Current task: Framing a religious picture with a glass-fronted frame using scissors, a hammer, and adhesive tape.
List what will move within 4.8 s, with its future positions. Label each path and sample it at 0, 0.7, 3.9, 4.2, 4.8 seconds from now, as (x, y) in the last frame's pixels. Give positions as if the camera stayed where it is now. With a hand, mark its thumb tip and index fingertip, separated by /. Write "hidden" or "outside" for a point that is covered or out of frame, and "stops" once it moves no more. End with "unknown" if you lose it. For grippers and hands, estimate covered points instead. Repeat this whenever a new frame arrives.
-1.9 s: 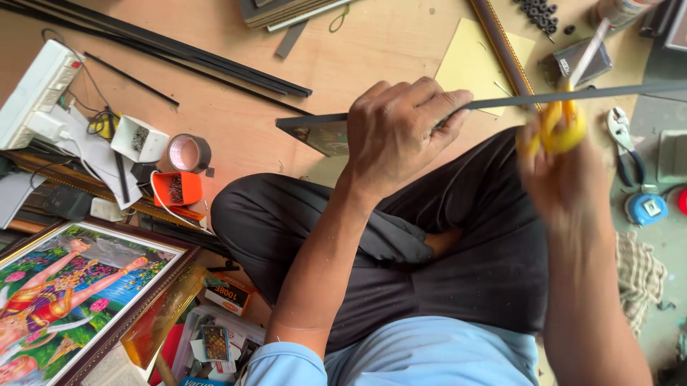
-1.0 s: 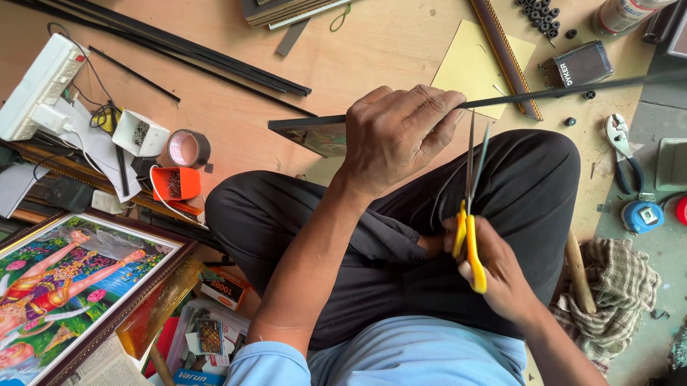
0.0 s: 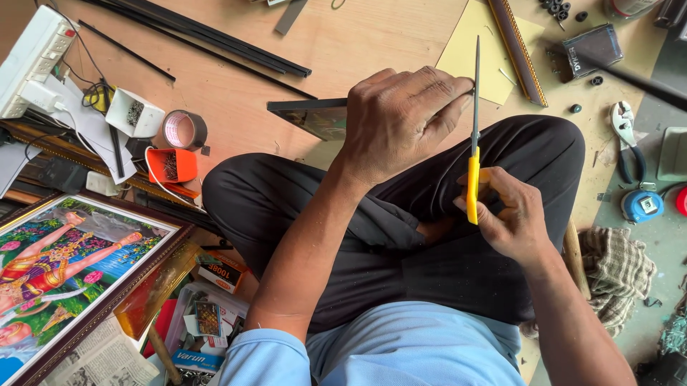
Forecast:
yellow-handled scissors: (474, 150) (452, 81) (442, 87) stops
glass-fronted religious picture panel: (327, 118) (328, 123) (391, 128) (390, 129) (378, 131)
left hand: (467, 100)/(464, 88) (476, 113)/(473, 60) (370, 119)/(368, 104) (371, 117)/(365, 104) (374, 123)/(366, 110)
right hand: (460, 204)/(465, 182) (473, 105)/(467, 92) unknown

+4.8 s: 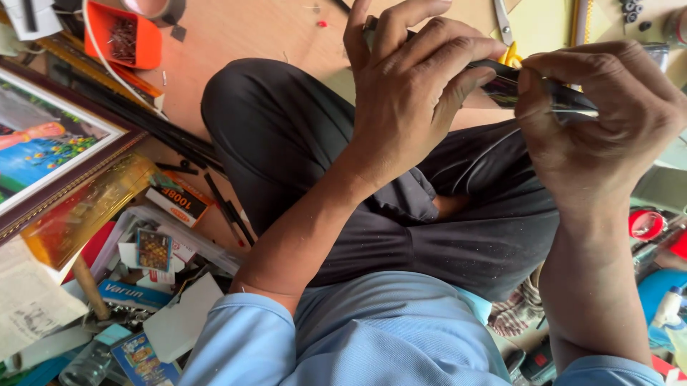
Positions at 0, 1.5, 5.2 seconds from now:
glass-fronted religious picture panel: (499, 86) (552, 93) hidden
wooden-handled hammer: (574, 272) (574, 272) (684, 129)
left hand: (496, 73)/(497, 51) (525, 75)/(528, 65) unknown
right hand: (534, 91)/(529, 73) outside (608, 171)/(631, 121)

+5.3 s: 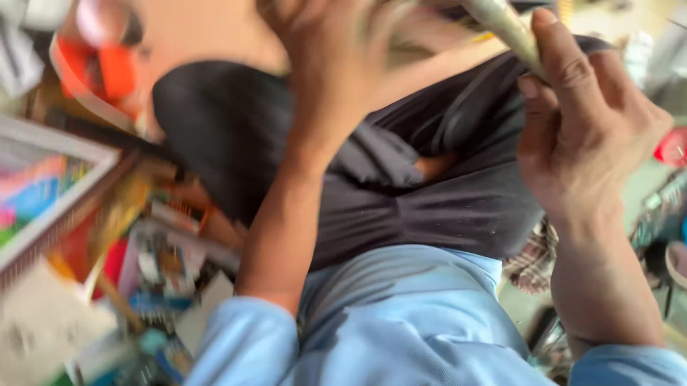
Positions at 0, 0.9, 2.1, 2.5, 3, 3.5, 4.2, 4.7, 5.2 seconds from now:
glass-fronted religious picture panel: hidden outside (416, 37) (408, 38) (358, 40) (437, 30) (410, 31) (404, 30) (362, 23)
long black edging strip: hidden (675, 169) hidden (591, 35) (563, 39) (498, 4) (517, 12) (488, 30) (677, 59)
wooden-handled hammer: (507, 28) (568, 211) stops
right hand: (552, 69)/(568, 21) (628, 221)/(644, 221) unknown

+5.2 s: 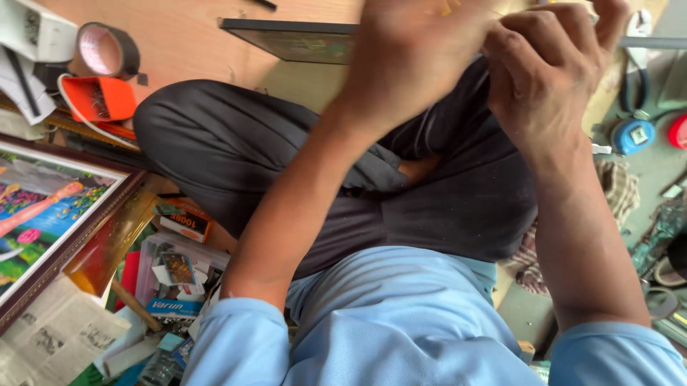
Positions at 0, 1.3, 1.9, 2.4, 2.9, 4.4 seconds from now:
yellow-handled scissors: outside outside outside outside outside (434, 89)
glass-fronted religious picture panel: (317, 45) (327, 28) (320, 41) (283, 63) (277, 62) (270, 64)
long black edging strip: (633, 43) (529, 9) (510, 19) (463, 24) (454, 14) hidden
left hand: (484, 17)/(492, 1) (497, 12)/outside (483, 25)/(491, 2) (444, 27)/(440, 10) (437, 21)/outside (423, 22)/(417, 11)
right hand: (503, 49)/(493, 43) (604, 152)/(610, 149) (568, 24)/(570, 3) (457, 10)/outside (448, 1)/outside (418, 148)/(427, 127)

